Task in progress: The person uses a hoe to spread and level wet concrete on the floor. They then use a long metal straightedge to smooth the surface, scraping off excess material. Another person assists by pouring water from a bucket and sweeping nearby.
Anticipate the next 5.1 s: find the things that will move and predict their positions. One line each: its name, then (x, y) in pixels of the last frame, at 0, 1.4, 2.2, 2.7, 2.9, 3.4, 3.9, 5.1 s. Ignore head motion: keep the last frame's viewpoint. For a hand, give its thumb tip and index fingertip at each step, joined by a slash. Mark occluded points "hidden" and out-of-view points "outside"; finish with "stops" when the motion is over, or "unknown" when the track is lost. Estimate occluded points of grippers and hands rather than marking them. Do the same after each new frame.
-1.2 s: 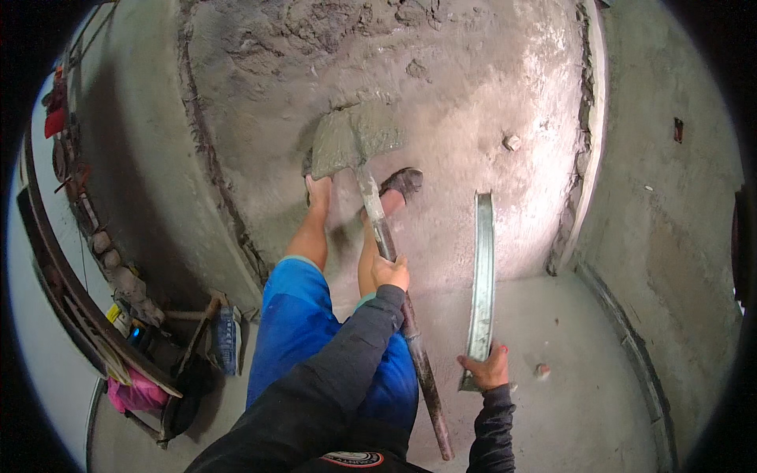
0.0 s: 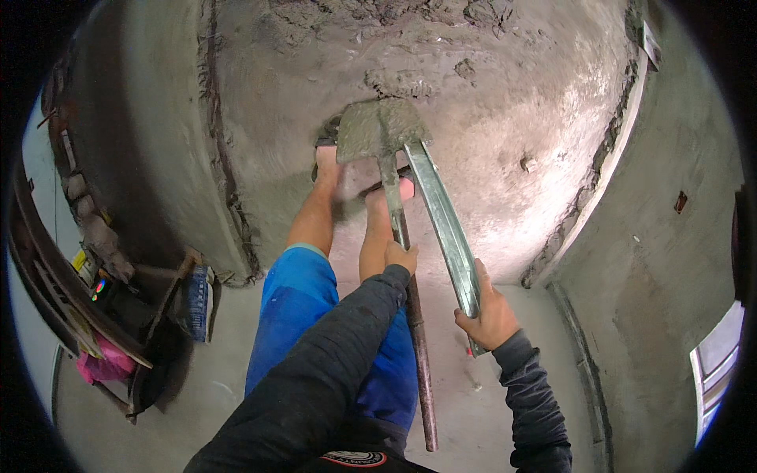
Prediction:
metal channel straightedge: (453, 242) (450, 159) (422, 157) (485, 190) (487, 185) (463, 150) (459, 178) (388, 223)
left hand: (415, 248)/(400, 249) (418, 251)/(401, 246) (419, 251)/(401, 246) (410, 254)/(393, 248) (409, 259)/(392, 252) (403, 259)/(389, 252) (402, 260)/(390, 254) (410, 257)/(391, 247)
right hand: (461, 313)/(485, 258) (465, 200)/(476, 162) (433, 192)/(447, 164) (515, 238)/(515, 203) (517, 225)/(515, 194) (483, 178)/(482, 154) (470, 212)/(475, 186) (400, 292)/(422, 234)

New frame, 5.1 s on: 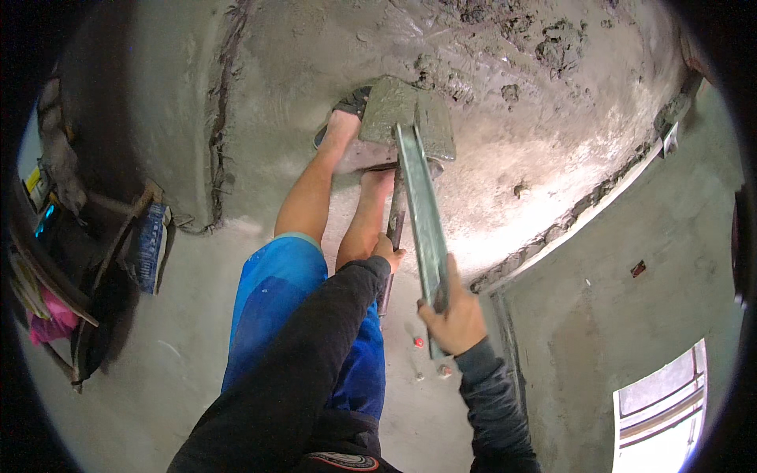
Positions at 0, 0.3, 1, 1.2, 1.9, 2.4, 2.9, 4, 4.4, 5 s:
cement-covered shovel: (397, 208) (399, 206) (404, 210) (402, 210) (403, 206) (403, 209) (406, 204) (408, 202) (410, 199) (414, 198)
metal channel straightedge: (427, 234) (421, 210) (426, 232) (415, 205) (428, 242) (413, 223) (413, 190) (390, 145) (442, 137) (487, 131)
left hand: (400, 251)/(382, 236) (402, 251)/(387, 240) (407, 253)/(390, 242) (408, 254)/(390, 244) (403, 252)/(389, 240) (403, 253)/(389, 242) (402, 252)/(390, 241) (403, 251)/(392, 242) (404, 251)/(393, 243) (412, 255)/(399, 243)
right hand: (427, 305)/(457, 255) (410, 274)/(448, 228) (435, 312)/(462, 253) (424, 275)/(451, 217) (434, 326)/(463, 274) (424, 303)/(450, 244) (423, 265)/(453, 198) (384, 183)/(411, 168) (428, 205)/(472, 200) (506, 226)/(513, 200)

